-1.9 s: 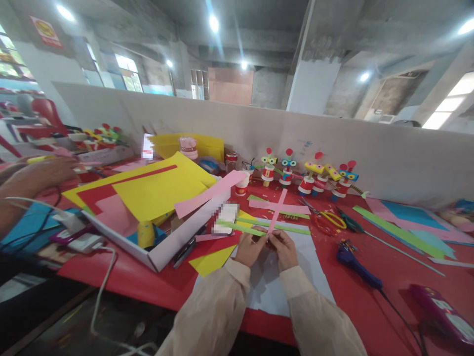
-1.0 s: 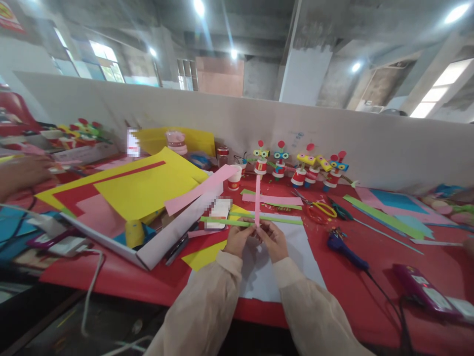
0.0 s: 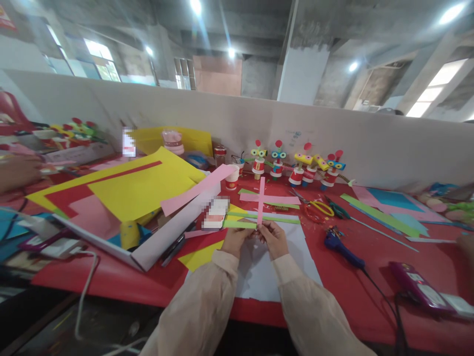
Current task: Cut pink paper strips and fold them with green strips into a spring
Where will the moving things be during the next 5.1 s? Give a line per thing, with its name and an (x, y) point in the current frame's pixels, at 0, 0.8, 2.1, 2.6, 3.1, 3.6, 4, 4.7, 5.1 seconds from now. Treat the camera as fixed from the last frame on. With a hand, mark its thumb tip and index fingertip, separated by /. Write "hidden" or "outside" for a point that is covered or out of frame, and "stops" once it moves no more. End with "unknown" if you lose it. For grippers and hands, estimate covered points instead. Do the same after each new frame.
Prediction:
pink and green paper strip spring: (259, 225) (257, 224) (256, 225) (258, 225) (258, 226) (259, 226) (259, 235) (258, 223) (257, 224)
left hand: (258, 228)/(254, 228) (258, 226)/(256, 222) (259, 226)/(257, 219) (260, 229)/(257, 220) (260, 228)/(257, 236) (261, 229)/(259, 235) (257, 234)/(253, 238) (259, 224)/(256, 233) (258, 224)/(257, 234)
right hand: (259, 225)/(258, 227) (258, 226)/(257, 228) (257, 226)/(257, 230) (259, 227)/(258, 230) (260, 226)/(259, 233) (262, 224)/(261, 231) (269, 220)/(266, 223) (264, 225)/(266, 218) (258, 227)/(256, 226)

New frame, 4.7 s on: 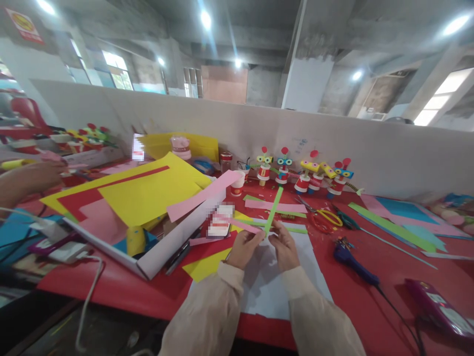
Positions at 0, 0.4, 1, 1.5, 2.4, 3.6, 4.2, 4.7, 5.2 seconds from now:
right hand: (271, 235)/(272, 227) (264, 236)/(262, 235) (266, 236)/(267, 240) (273, 231)/(266, 235) (268, 233)/(268, 234) (265, 235)/(265, 234) (267, 234)/(266, 235) stops

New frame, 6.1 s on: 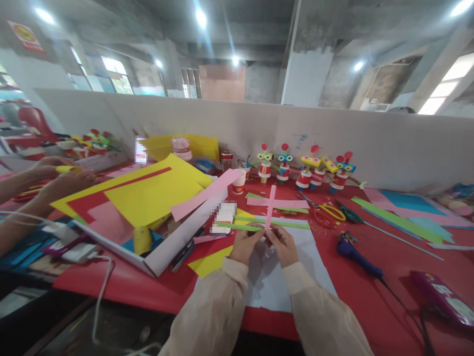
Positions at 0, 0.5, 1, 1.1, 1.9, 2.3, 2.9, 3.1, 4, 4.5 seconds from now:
left hand: (268, 232)/(265, 232) (272, 231)/(269, 236) (269, 232)/(267, 244) (268, 232)/(268, 242) (267, 230)/(265, 240) (268, 231)/(266, 245) (268, 231)/(261, 244) (269, 231)/(266, 241) (266, 232)/(265, 238) (268, 233)/(268, 233)

